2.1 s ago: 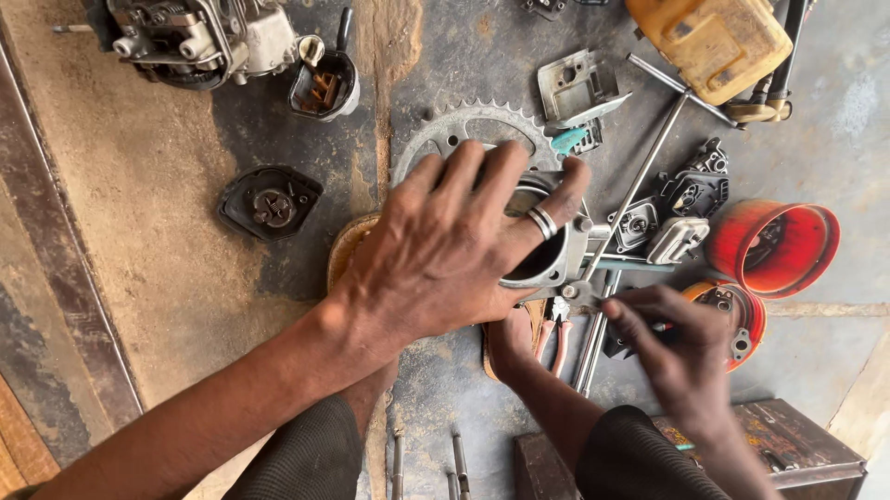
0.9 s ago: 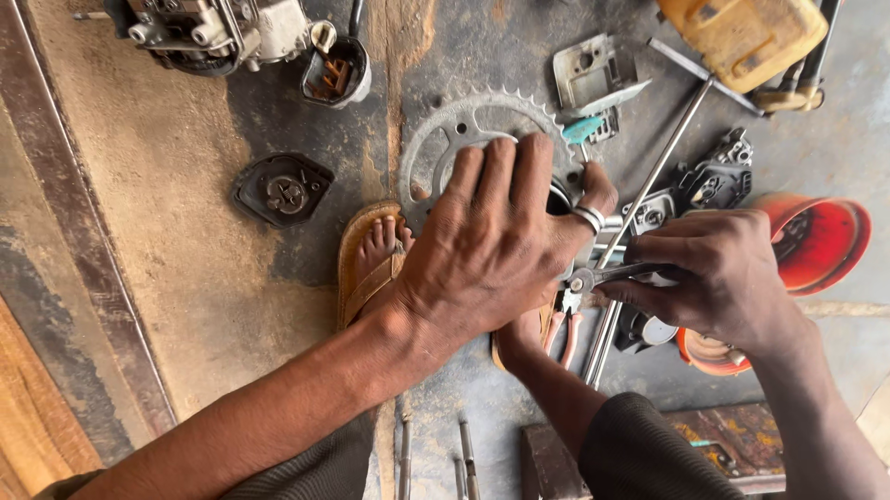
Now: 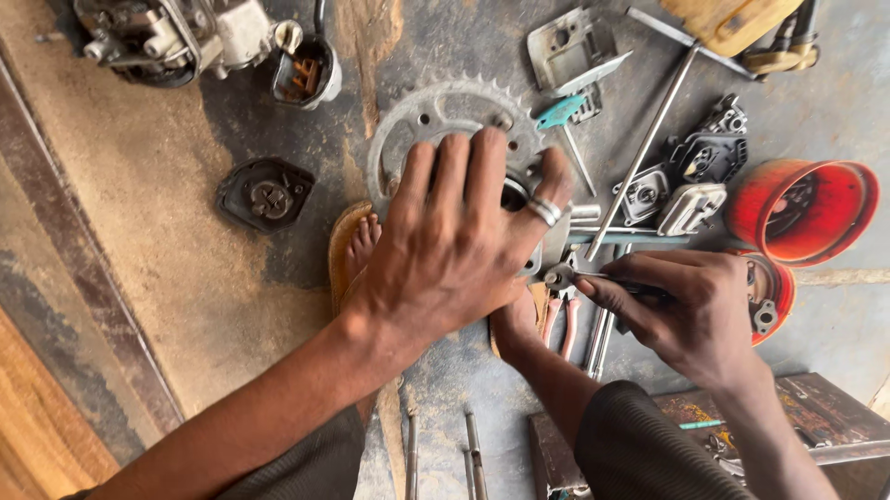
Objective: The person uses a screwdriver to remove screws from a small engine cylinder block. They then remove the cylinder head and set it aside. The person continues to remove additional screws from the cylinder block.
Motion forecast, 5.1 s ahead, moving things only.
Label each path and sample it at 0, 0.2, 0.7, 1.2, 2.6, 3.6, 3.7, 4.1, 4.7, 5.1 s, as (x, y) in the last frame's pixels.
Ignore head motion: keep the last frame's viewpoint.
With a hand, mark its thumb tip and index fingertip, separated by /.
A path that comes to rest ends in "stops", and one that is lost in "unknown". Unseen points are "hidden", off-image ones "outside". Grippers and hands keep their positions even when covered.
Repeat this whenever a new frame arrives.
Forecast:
metal pump housing on sprocket base: (487, 192) (487, 196) (479, 187) (478, 185) (473, 186) (478, 179) (483, 179) (486, 176) (486, 187) (452, 166)
small open-end wrench: (605, 282) (627, 283) (609, 250) (615, 245) (586, 225) (577, 260) (579, 261) (579, 267) (590, 255) (593, 216)
left hand: (521, 187)/(545, 140) (523, 210)/(543, 157) (520, 211)/(523, 165) (517, 205)/(524, 160) (530, 188)/(514, 163) (545, 183)/(527, 170) (546, 188)/(532, 171) (555, 181)/(534, 169) (522, 236)/(539, 187) (479, 225)/(475, 134)
right hand: (594, 290)/(610, 278) (607, 285)/(621, 272) (601, 265)/(614, 256) (614, 255)/(618, 243) (569, 275)/(577, 212) (554, 273)/(590, 242) (551, 276)/(594, 248) (541, 287)/(599, 260) (576, 286)/(611, 240) (599, 226)/(610, 199)

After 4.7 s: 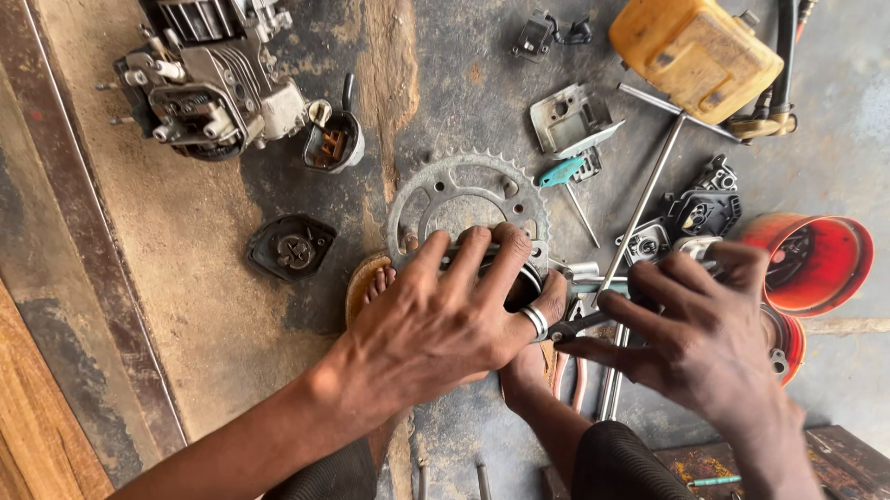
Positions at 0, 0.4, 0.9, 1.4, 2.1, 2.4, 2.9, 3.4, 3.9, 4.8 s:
metal pump housing on sprocket base: (494, 257) (462, 238) (478, 235) (483, 247) (480, 251) (481, 249) (479, 239) (458, 248) stops
small open-end wrench: (595, 319) (596, 282) (568, 307) (571, 301) (573, 292) (576, 293) (532, 371) (585, 304) (574, 314) (537, 358)
left hand: (528, 303)/(543, 259) (488, 291)/(482, 212) (522, 286)/(489, 192) (522, 291)/(508, 213) (521, 288)/(509, 226) (522, 283)/(506, 229) (521, 256)/(490, 218) (507, 274)/(469, 227) (508, 268)/(468, 224) (504, 267)/(463, 221)
right hand: (582, 349)/(614, 305) (602, 292)/(612, 266) (557, 314)/(560, 292) (552, 305)/(554, 284) (553, 303)/(551, 278) (552, 301)/(565, 280) (528, 354)/(537, 352) (582, 311)/(581, 289) (555, 320)/(558, 312) (556, 367)/(550, 346)

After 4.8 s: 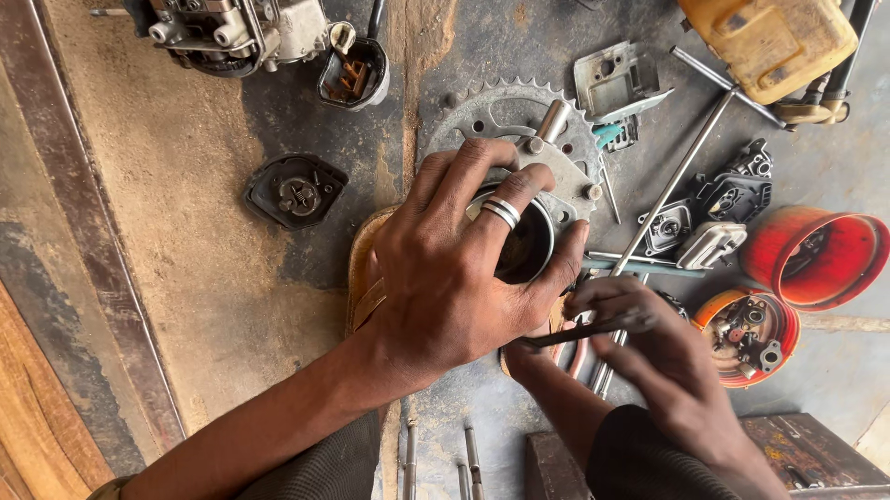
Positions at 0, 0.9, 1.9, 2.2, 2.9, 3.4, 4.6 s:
metal pump housing on sprocket base: (517, 206) (515, 207) (518, 205) (516, 204) (522, 194) (528, 199) (535, 199)
small open-end wrench: (577, 332) (631, 244) (628, 269) (632, 264) (638, 238) (630, 259) (606, 272)
left hand: (577, 232)/(538, 175) (574, 238)/(536, 180) (571, 243)/(532, 185) (573, 244)/(535, 186) (583, 299)/(572, 201) (554, 254)/(557, 221) (550, 241)/(577, 212)
right hand: (599, 343)/(590, 320) (623, 249)/(617, 234) (625, 275)/(641, 269) (607, 270)/(613, 255) (606, 264)/(619, 243) (601, 281)/(616, 250) (554, 305)/(624, 274)

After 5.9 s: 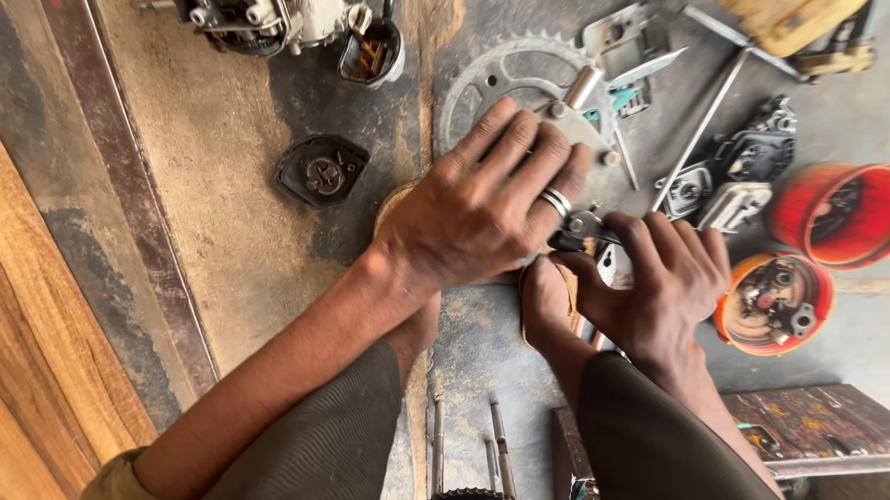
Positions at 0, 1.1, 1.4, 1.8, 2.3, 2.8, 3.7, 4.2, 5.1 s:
metal pump housing on sprocket base: (528, 153) (559, 129) (552, 128) (546, 132) (549, 131) (547, 149) (560, 153) (579, 119) (587, 127)
small open-end wrench: (601, 232) (607, 249) (634, 206) (627, 217) (634, 236) (601, 176) (604, 143) (673, 182) (708, 93)
left hand: (560, 179)/(574, 138) (608, 158)/(553, 41) (595, 125)/(537, 36) (586, 114)/(545, 45) (593, 106)/(547, 89) (593, 131)/(554, 87) (612, 124)/(570, 110) (625, 93)/(576, 88) (636, 105)/(599, 65)
right hand: (563, 254)/(607, 225) (624, 259)/(615, 244) (627, 203)/(623, 187) (600, 211)/(601, 198) (623, 239)/(619, 207) (557, 186)/(561, 170) (558, 162)/(565, 149) (651, 181)/(647, 162) (658, 125)/(651, 100)

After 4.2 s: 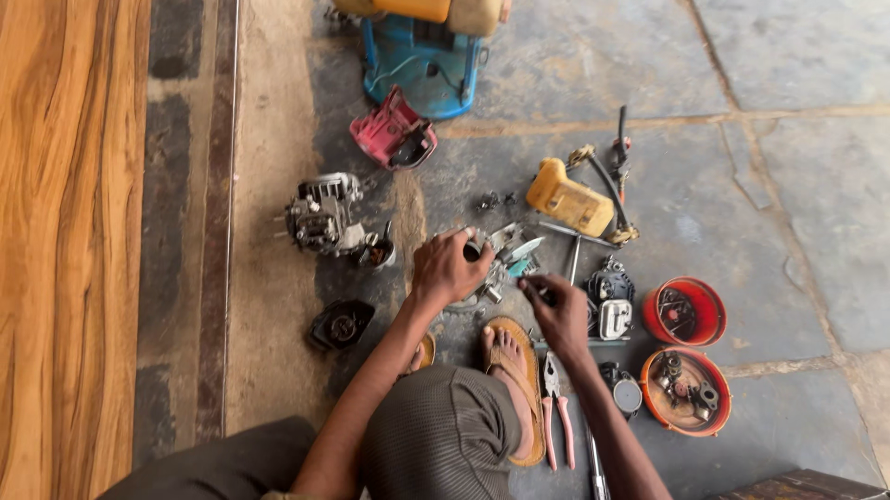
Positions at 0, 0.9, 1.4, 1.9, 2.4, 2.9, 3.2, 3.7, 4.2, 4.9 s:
small open-end wrench: (535, 289) (522, 241) (495, 302) (517, 285) (519, 269) (495, 301) (515, 291) (508, 278) (494, 300) (511, 260)
right hand: (522, 288)/(521, 283) (508, 257)/(503, 249) (497, 310)/(498, 292) (519, 287)/(518, 287) (509, 275)/(508, 272) (492, 298)/(494, 296) (517, 302)/(513, 303) (505, 280)/(505, 281) (500, 309)/(497, 307) (506, 268)/(509, 267)

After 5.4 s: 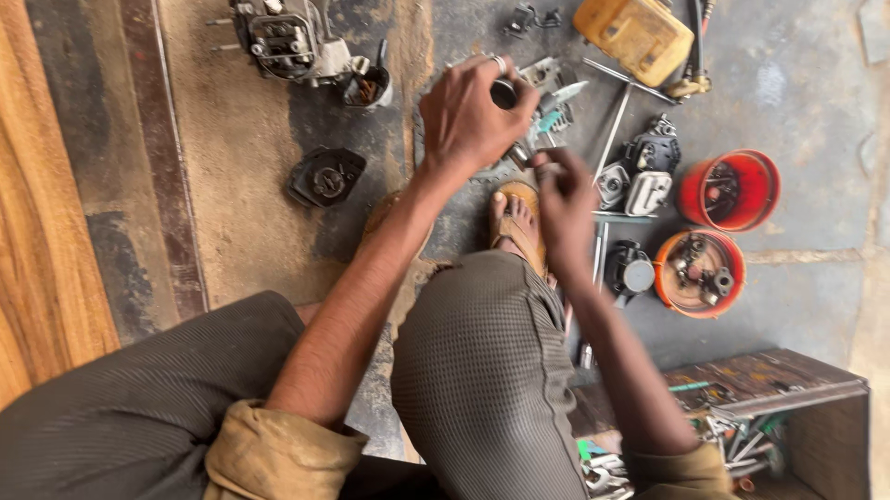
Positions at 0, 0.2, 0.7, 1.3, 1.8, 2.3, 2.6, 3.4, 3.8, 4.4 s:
small open-end wrench: (535, 161) (542, 164) (553, 136) (559, 124) (553, 143) (540, 165) (555, 142) (556, 132) (553, 138) (535, 162)
right hand: (534, 160)/(533, 160) (539, 163)/(536, 158) (553, 135)/(551, 135) (549, 130)/(549, 129) (546, 138)/(547, 142) (547, 170)/(541, 165) (554, 146)/(550, 146) (546, 126)/(552, 139) (543, 131)/(549, 144) (538, 156)/(533, 178)

